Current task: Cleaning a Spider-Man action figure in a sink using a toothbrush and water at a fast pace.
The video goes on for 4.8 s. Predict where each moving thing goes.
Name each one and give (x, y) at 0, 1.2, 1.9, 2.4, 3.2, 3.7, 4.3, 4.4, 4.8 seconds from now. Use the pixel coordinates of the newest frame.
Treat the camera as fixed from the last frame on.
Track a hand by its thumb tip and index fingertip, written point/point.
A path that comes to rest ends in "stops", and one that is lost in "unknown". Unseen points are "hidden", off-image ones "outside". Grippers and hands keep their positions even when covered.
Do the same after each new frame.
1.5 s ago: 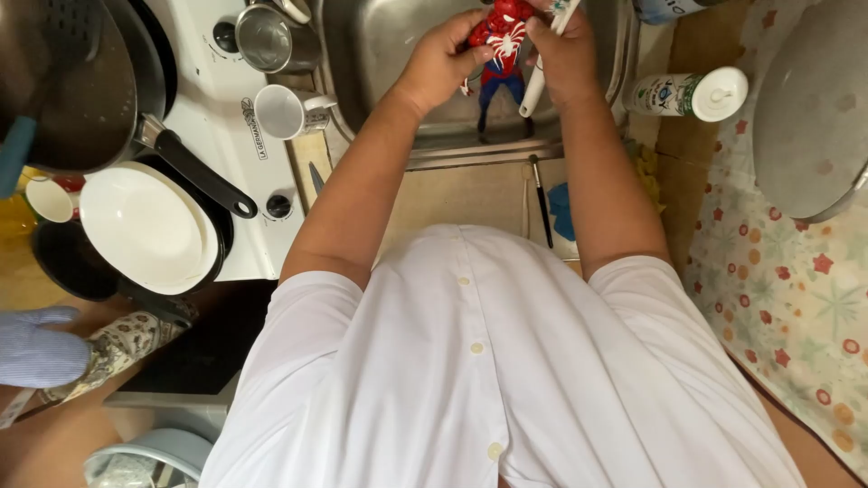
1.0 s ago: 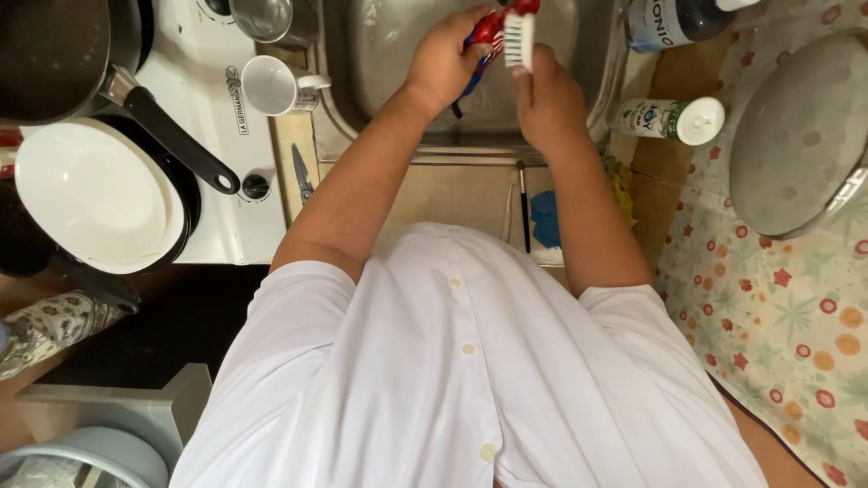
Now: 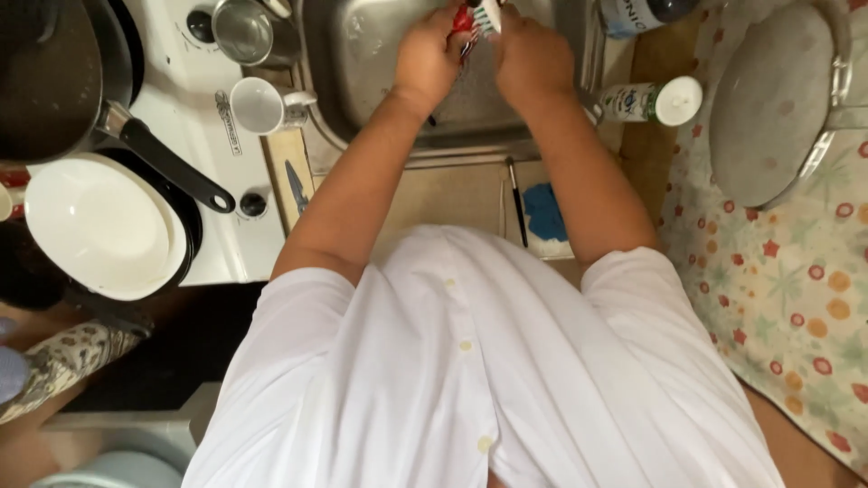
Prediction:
Spider-Man action figure: (467, 37) (468, 40) (479, 33) (484, 26) (480, 24) (467, 44) (455, 46) stops
white scrubbing brush: (494, 24) (527, 58) (533, 55) (526, 45) (527, 46) (520, 48) (508, 50) stops
left hand: (464, 33)/outside (458, 30)/(467, 1) (474, 0)/(473, 10) (477, 4)/outside (486, 27)/(474, 0) (458, 13)/(456, 10) (445, 19)/(444, 9) (443, 20)/(444, 7) (431, 18)/(439, 20)
right hand: (494, 36)/(506, 20) (514, 17)/outside (509, 22)/(513, 16) (497, 31)/(509, 24) (511, 11)/(510, 6) (499, 11)/(502, 3) (485, 16)/(488, 11) (483, 16)/(486, 6) (485, 18)/(490, 25)

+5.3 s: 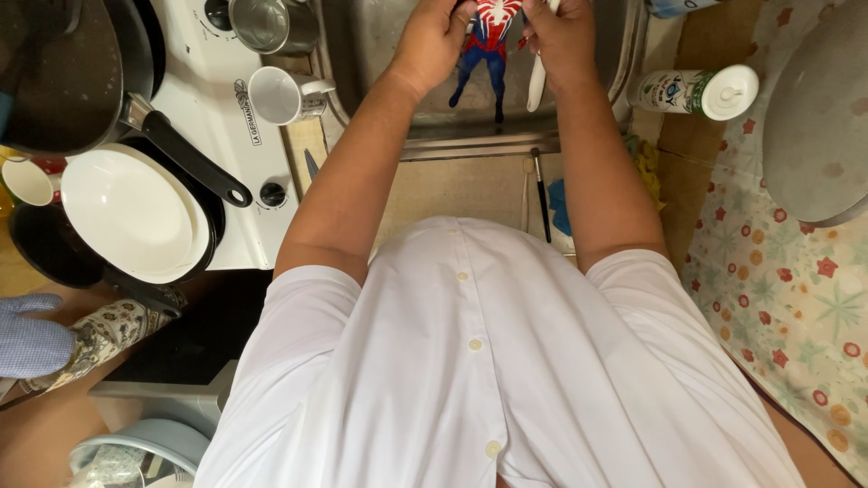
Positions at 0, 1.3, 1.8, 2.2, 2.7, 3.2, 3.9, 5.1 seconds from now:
Spider-Man action figure: (491, 33) (504, 42) (473, 26) (475, 18) (475, 40) (490, 17) stops
white scrubbing brush: (544, 38) (542, 54) (509, 27) (508, 12) (493, 35) (515, 1) (516, 5) (507, 3)
left hand: (468, 3)/outside (496, 20)/(489, 11) outside/(469, 7) outside outside/(468, 3) outside outside outside
right hand: outside/(531, 3) (530, 42)/(533, 18) (511, 33)/(508, 33) (507, 31)/(504, 32) (503, 35)/(502, 32) (524, 15)/(517, 22) (517, 28)/(509, 15) (508, 24)/(506, 27)

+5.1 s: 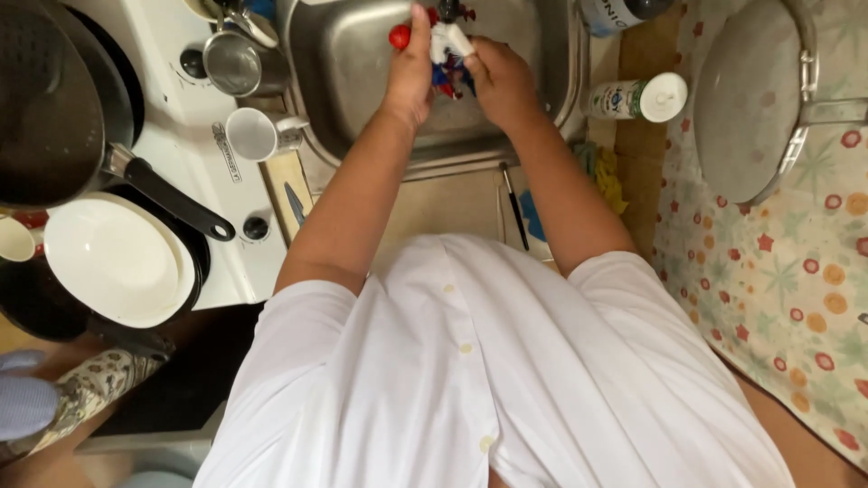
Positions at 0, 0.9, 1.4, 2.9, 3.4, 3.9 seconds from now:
Spider-Man action figure: (446, 60) (450, 61) (454, 76) (451, 83) (447, 87) (456, 82)
white scrubbing brush: (465, 47) (469, 43) (469, 60) (468, 54) (465, 68) (467, 54)

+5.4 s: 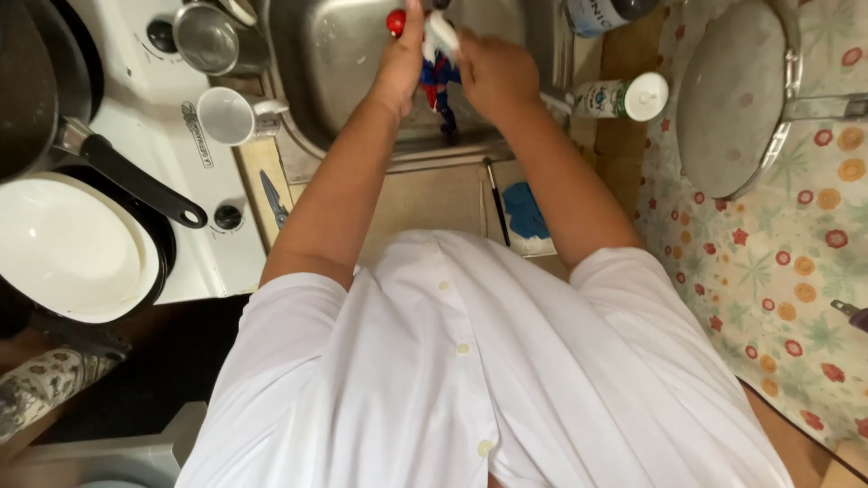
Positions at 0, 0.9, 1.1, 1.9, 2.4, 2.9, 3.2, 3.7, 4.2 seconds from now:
white scrubbing brush: (452, 41) (459, 47) (457, 42) (462, 24) (457, 30) (450, 57) (463, 22) (468, 37) (454, 51)
left hand: outside/(431, 25) (412, 2)/(433, 31) (407, 2)/(434, 32) (420, 4)/(441, 33) (422, 2)/(443, 30) (421, 4)/(444, 37) (421, 6)/(446, 35) (421, 9)/(449, 39) (412, 1)/(436, 43)
right hand: (460, 56)/(459, 41) (462, 55)/(461, 42) (462, 54)/(461, 36) (461, 50)/(461, 37) (465, 47)/(463, 29) (463, 58)/(462, 49) (466, 55)/(463, 46) (472, 43)/(463, 23) (460, 64)/(456, 39)

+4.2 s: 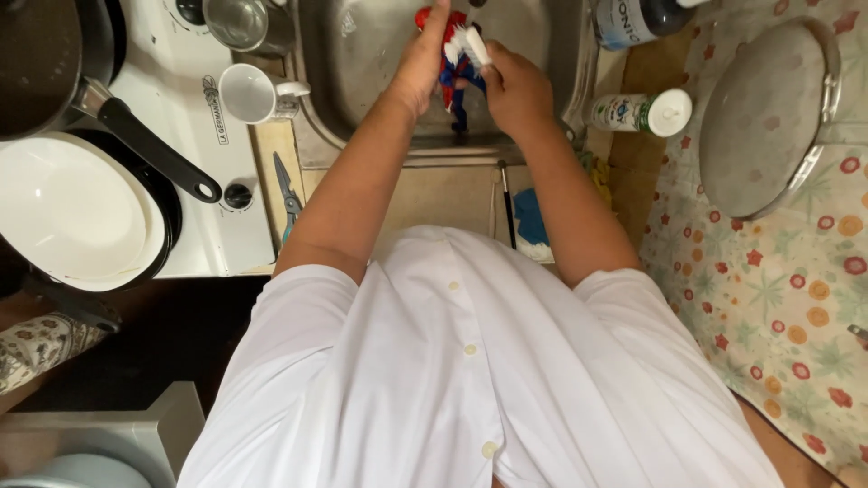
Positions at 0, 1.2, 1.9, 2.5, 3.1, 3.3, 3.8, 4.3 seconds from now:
white scrubbing brush: (480, 54) (484, 35) (476, 42) (473, 48) (481, 44) (473, 37) (472, 39) (470, 43)

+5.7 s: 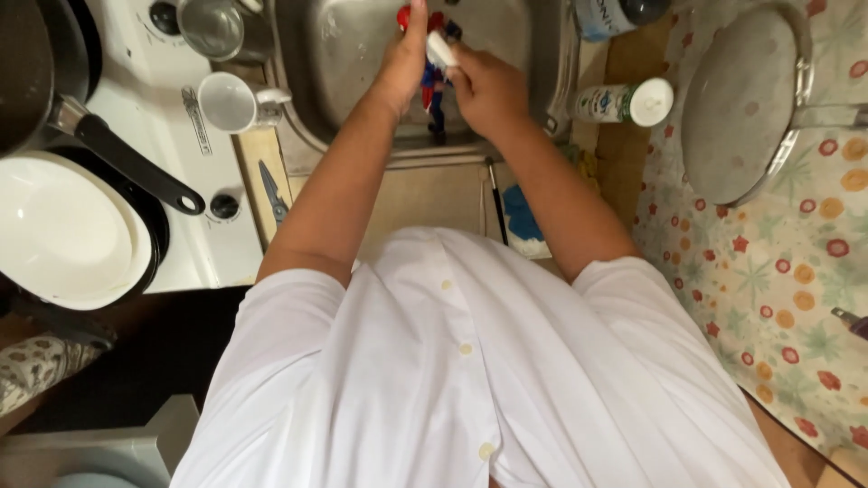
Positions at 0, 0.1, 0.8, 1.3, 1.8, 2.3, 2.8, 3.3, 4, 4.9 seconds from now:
Spider-Man action figure: (433, 68) (438, 67) (432, 61) (430, 68) (429, 60) (436, 35) (433, 30) (437, 37) (430, 35) (441, 31)
white scrubbing brush: (446, 57) (455, 39) (454, 40) (441, 53) (443, 43) (465, 52) (464, 49) (471, 72) (462, 100) (462, 80)
left hand: (419, 4)/(442, 51) (420, 8)/(444, 46) (414, 1)/(432, 28) outside/(427, 27) (402, 1)/(432, 32) (393, 0)/(445, 15) outside/(439, 21) (414, 10)/(425, 17) (419, 25)/(418, 14) (430, 23)/(428, 15)
right hand: (456, 66)/(451, 46) (457, 59)/(453, 41) (460, 54)/(456, 38) (452, 53)/(456, 60) (452, 50)/(453, 58) (470, 58)/(473, 73) (466, 60)/(471, 63) (474, 56)/(467, 75) (453, 44)/(442, 66) (460, 38)/(450, 67)

